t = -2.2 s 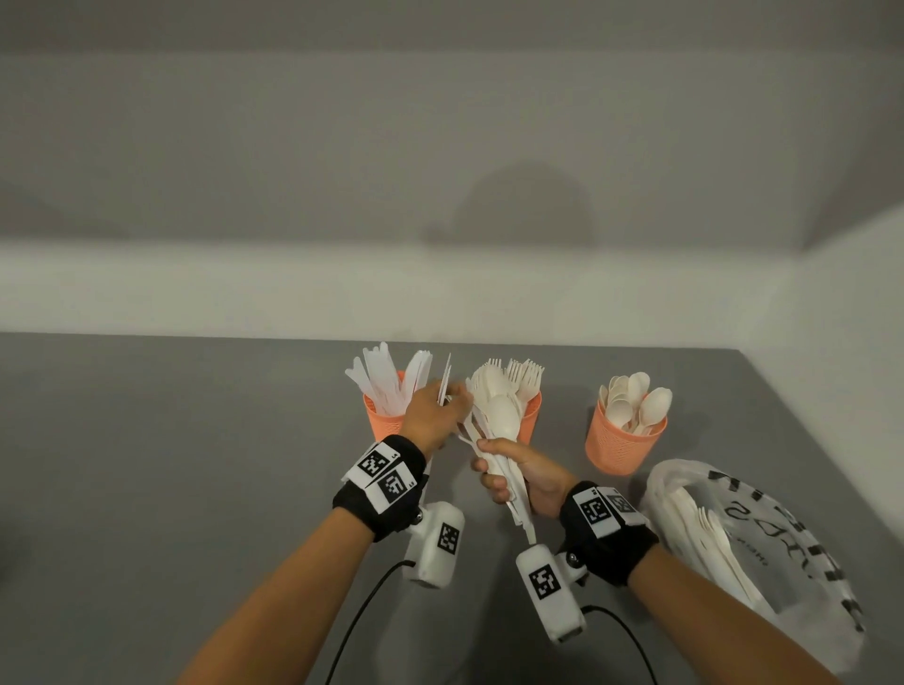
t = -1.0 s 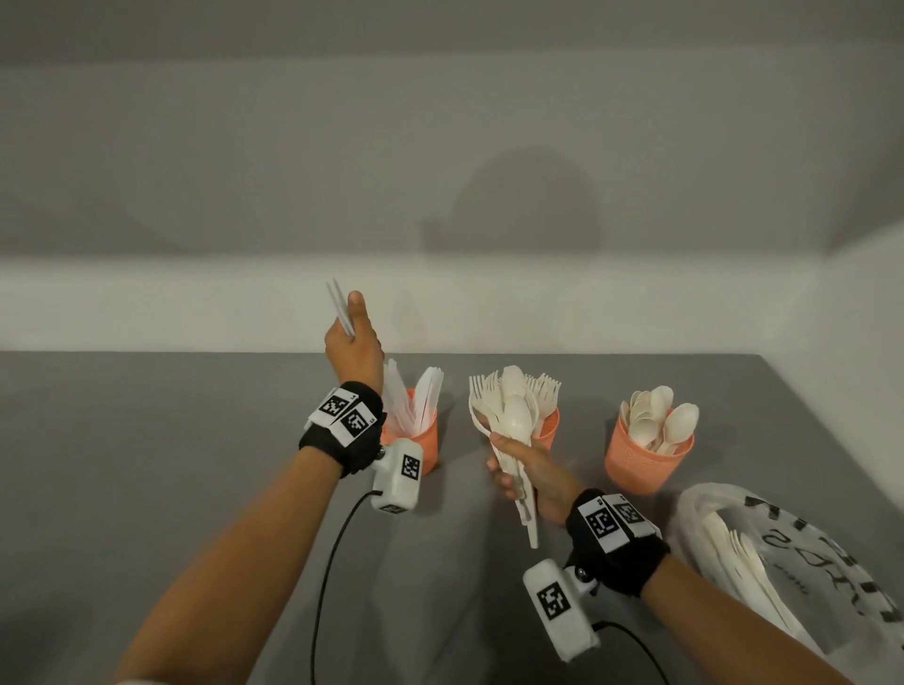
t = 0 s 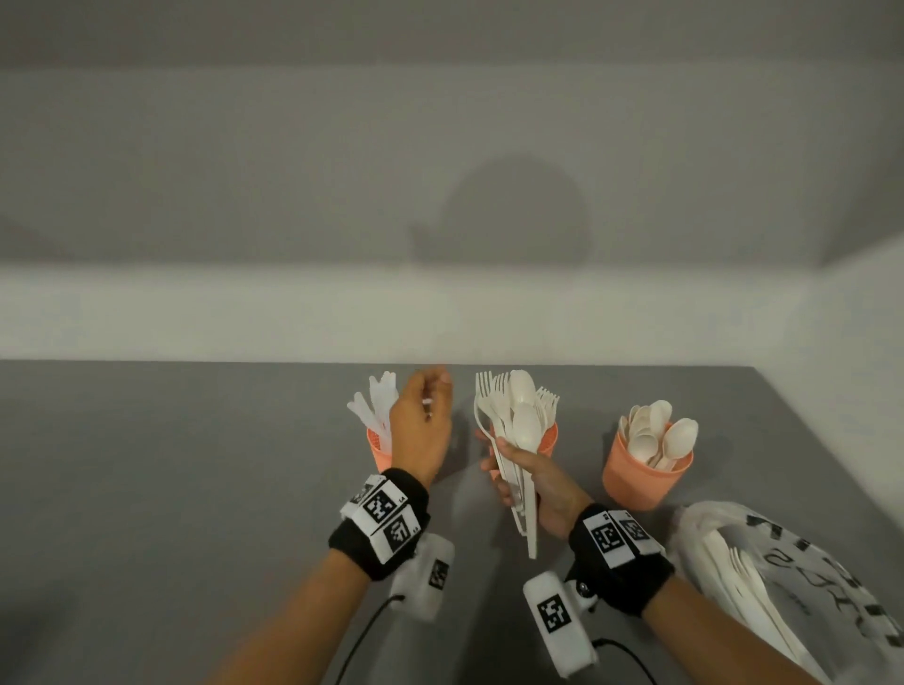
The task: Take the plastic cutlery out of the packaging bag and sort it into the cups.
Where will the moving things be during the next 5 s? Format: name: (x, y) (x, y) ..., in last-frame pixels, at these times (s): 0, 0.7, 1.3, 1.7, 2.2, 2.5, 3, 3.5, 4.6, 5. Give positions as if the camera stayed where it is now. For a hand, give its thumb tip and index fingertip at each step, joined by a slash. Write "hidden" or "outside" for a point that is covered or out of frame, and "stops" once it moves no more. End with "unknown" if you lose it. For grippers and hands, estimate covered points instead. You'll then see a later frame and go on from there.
bunch of mixed white plastic cutlery: (521, 452) (529, 481) (543, 483) (540, 480) (493, 447) (547, 446) (551, 479) (534, 475) (532, 457) (513, 461)
bunch of white plastic forks: hidden (452, 473) (458, 457) (488, 473) hidden hidden hidden hidden hidden (469, 426)
left hand: (445, 375)/(449, 372) (438, 421)/(452, 418) (445, 428)/(465, 441) (538, 437)/(533, 460) (503, 418)/(477, 424) (574, 439)/(533, 425) (524, 409)/(517, 398) (498, 428)/(493, 430) (418, 396)/(415, 375) (476, 425)/(494, 451)
right hand: (495, 439)/(477, 438) (499, 472)/(481, 463) (507, 474)/(493, 472) (501, 476)/(518, 504) (493, 502)/(503, 451) (540, 441)/(505, 464) (519, 456)/(516, 489) (506, 451)/(492, 464) (526, 422)/(505, 457) (495, 438)/(490, 458)

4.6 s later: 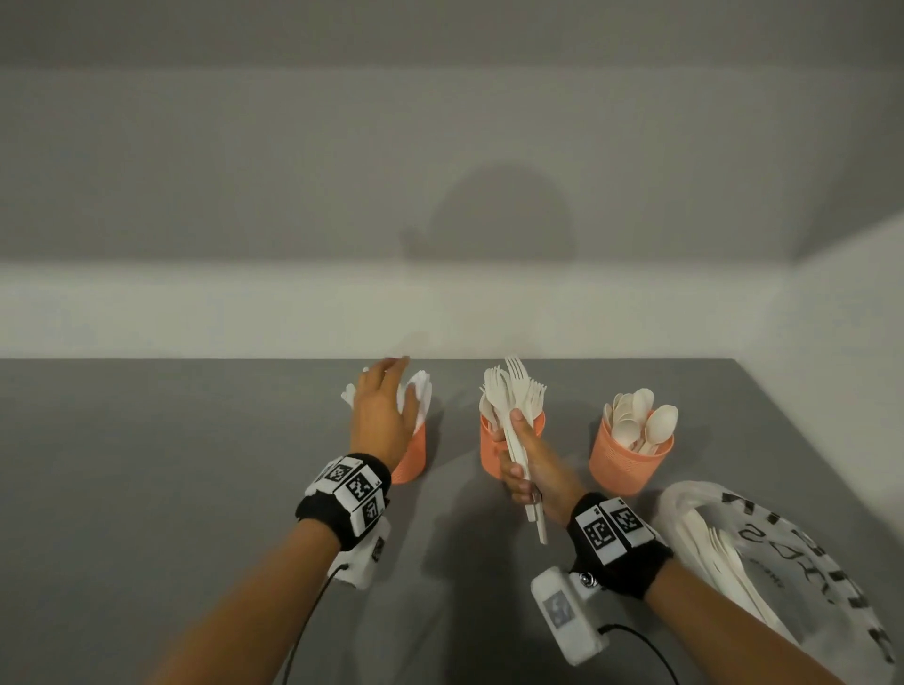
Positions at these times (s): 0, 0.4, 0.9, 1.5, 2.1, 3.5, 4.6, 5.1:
bunch of mixed white plastic cutlery: (520, 441) (502, 445) (510, 463) (520, 446) (515, 443) (598, 441) (651, 406) hidden
bunch of white plastic forks: hidden (459, 413) (466, 406) (456, 432) (464, 424) (453, 412) (529, 395) hidden
left hand: (410, 385)/(407, 365) (467, 412)/(484, 436) (501, 405)/(494, 398) (454, 399)/(480, 430) (475, 410)/(483, 416) (456, 370)/(472, 394) (548, 391)/(543, 366) (552, 388)/(539, 395)
right hand: (514, 408)/(494, 441) (485, 424)/(480, 443) (491, 440)/(488, 468) (507, 437)/(505, 413) (506, 431)/(494, 445) (576, 419)/(562, 444) (641, 394)/(653, 373) (628, 392)/(615, 393)

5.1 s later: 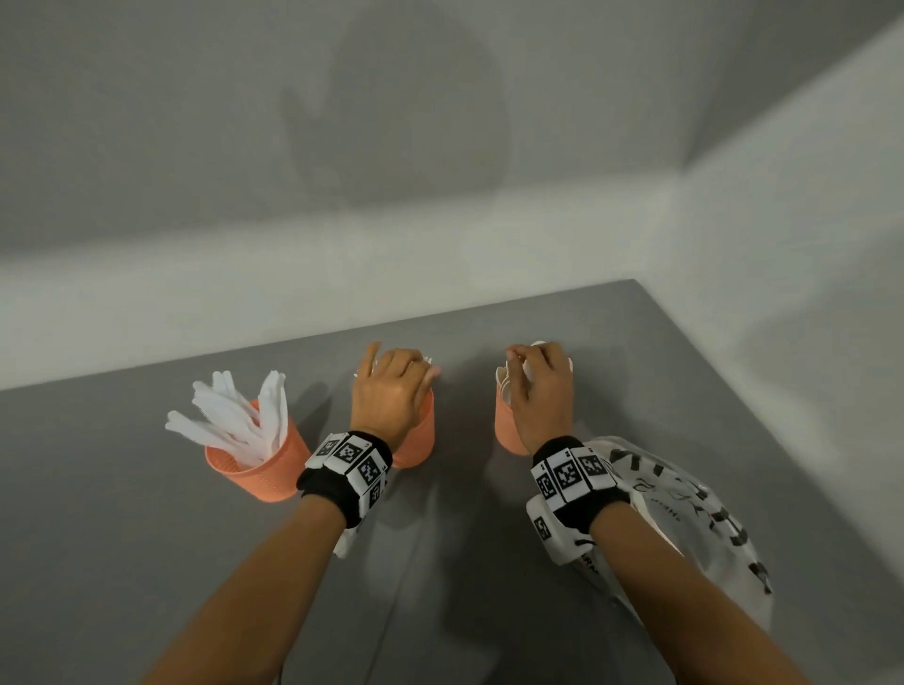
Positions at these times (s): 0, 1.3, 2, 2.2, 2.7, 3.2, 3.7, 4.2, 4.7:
second bunch of mixed white plastic cutlery: hidden hidden (623, 510) (620, 508) (629, 503) (633, 507) (652, 483) (506, 438) (366, 503)
clear plastic bag with black print: (678, 530) (678, 530) (667, 562) (661, 567) (664, 563) (662, 563) (658, 582) (667, 567) (667, 567)
left hand: (431, 365)/(423, 372) (500, 380)/(462, 326) (585, 505)/(599, 484) (568, 497)/(583, 477) (569, 486)/(582, 468) (563, 478)/(572, 462) (572, 476)/(588, 466) (440, 454)/(507, 479) (391, 479)/(398, 482)
right hand: (515, 356)/(505, 355) (567, 361)/(575, 401) (604, 540)/(619, 503) (599, 529)/(614, 491) (608, 535)/(618, 492) (625, 550)/(619, 494) (616, 490)/(629, 500) (470, 428)/(478, 427) (345, 531)/(343, 538)

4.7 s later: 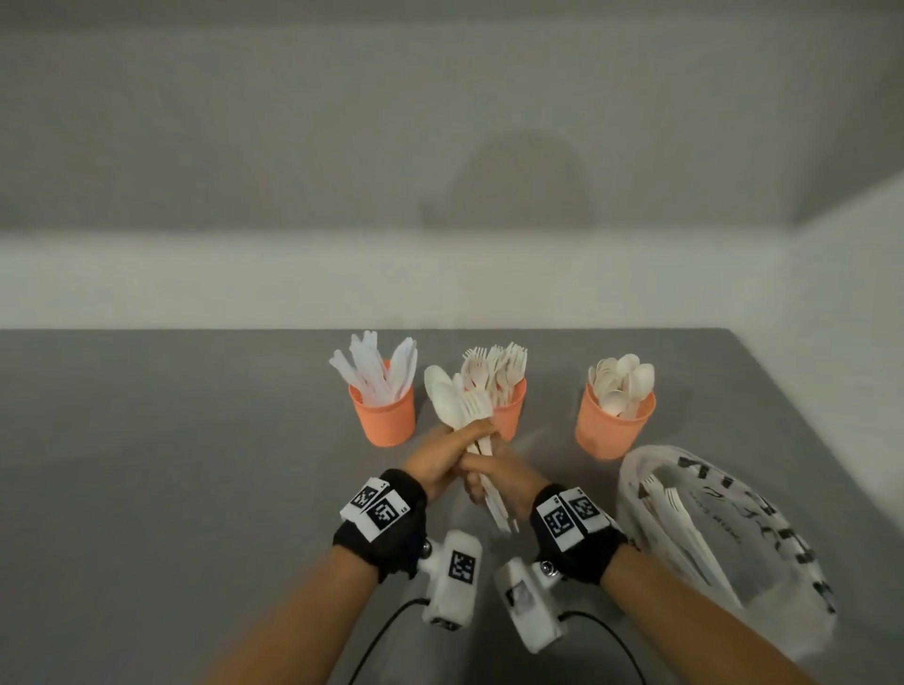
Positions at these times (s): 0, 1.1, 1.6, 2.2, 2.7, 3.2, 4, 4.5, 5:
second bunch of mixed white plastic cutlery: (475, 441) (505, 457) (511, 443) (500, 438) (499, 435) (504, 415) (509, 418) (509, 414) (500, 411)
bunch of white plastic knives: hidden hidden (445, 412) (438, 380) (431, 377) (462, 419) (377, 389) (368, 339) (372, 365)
left hand: (499, 423)/(501, 431) (489, 428)/(488, 441) (434, 398)/(442, 394) (461, 361)/(456, 391) (450, 372)/(453, 381) (487, 392)/(487, 400) (404, 352)/(393, 385) (395, 325)/(384, 342) (395, 345)/(389, 367)
right hand: (453, 460)/(454, 462) (484, 437)/(475, 457) (479, 444)/(466, 441) (478, 415)/(463, 440) (486, 399)/(471, 424) (481, 396)/(487, 387) (484, 399)/(471, 400) (484, 403)/(472, 408) (478, 392)/(461, 390)

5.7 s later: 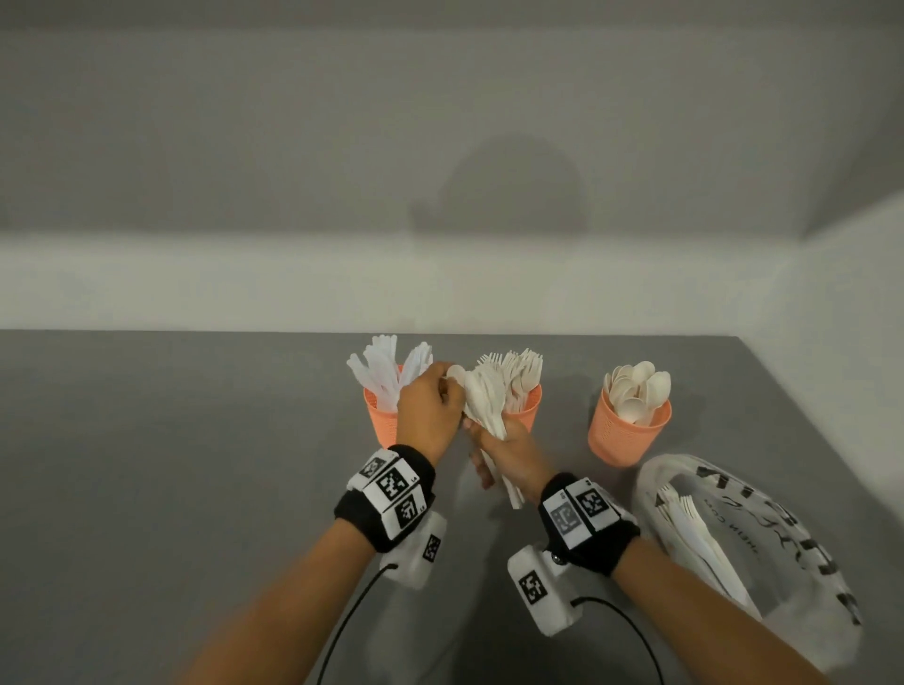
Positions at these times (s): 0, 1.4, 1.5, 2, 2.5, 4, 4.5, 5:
second bunch of mixed white plastic cutlery: (492, 427) (504, 433) (510, 433) (505, 435) (501, 426) (695, 358) (684, 384) (666, 393)
small stack of white plastic forks: hidden (459, 422) (448, 416) (454, 407) (459, 419) (456, 351) (483, 352) (507, 372)
left hand: (446, 374)/(458, 375) (435, 384)/(450, 387) (425, 374)/(435, 377) (481, 394)/(486, 405) (468, 396)/(480, 403) (443, 300)/(460, 336) (488, 318)/(501, 353) (515, 363)/(507, 367)
right hand: (461, 418)/(458, 420) (495, 408)/(482, 430) (502, 408)/(486, 430) (502, 404)/(472, 417) (494, 411)/(473, 431) (718, 334)/(717, 326) (692, 369)/(695, 362) (669, 401)/(659, 369)

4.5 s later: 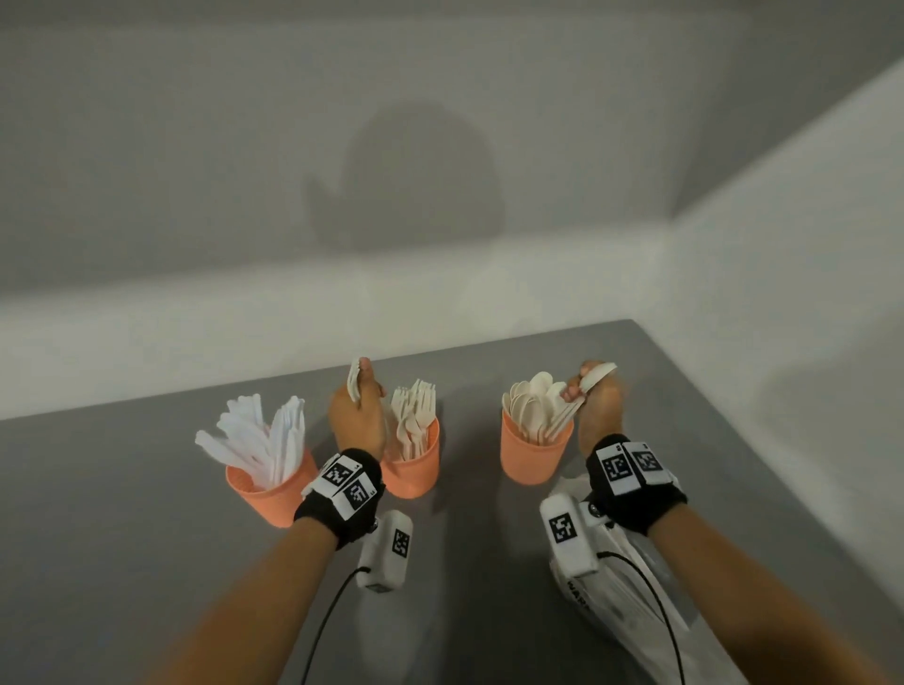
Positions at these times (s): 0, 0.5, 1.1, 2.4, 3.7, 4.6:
small stack of white plastic forks: (363, 398) (399, 411) hidden hidden hidden hidden
handful of white plastic cutlery, mostly knives: hidden hidden hidden (601, 540) (608, 533) (419, 461)
clear plastic bag with black print: (636, 586) (636, 586) (636, 586) (647, 600) (649, 612) (630, 598)
left hand: (362, 358)/(384, 394) (404, 401)/(400, 404) (433, 415)/(404, 377) (559, 534)/(579, 509) (561, 499)/(577, 499) (367, 480)/(405, 526)
right hand: (585, 377)/(585, 372) (569, 413)/(554, 382) (512, 406)/(546, 376) (585, 579)/(601, 543) (599, 563)/(592, 540) (368, 456)/(387, 457)

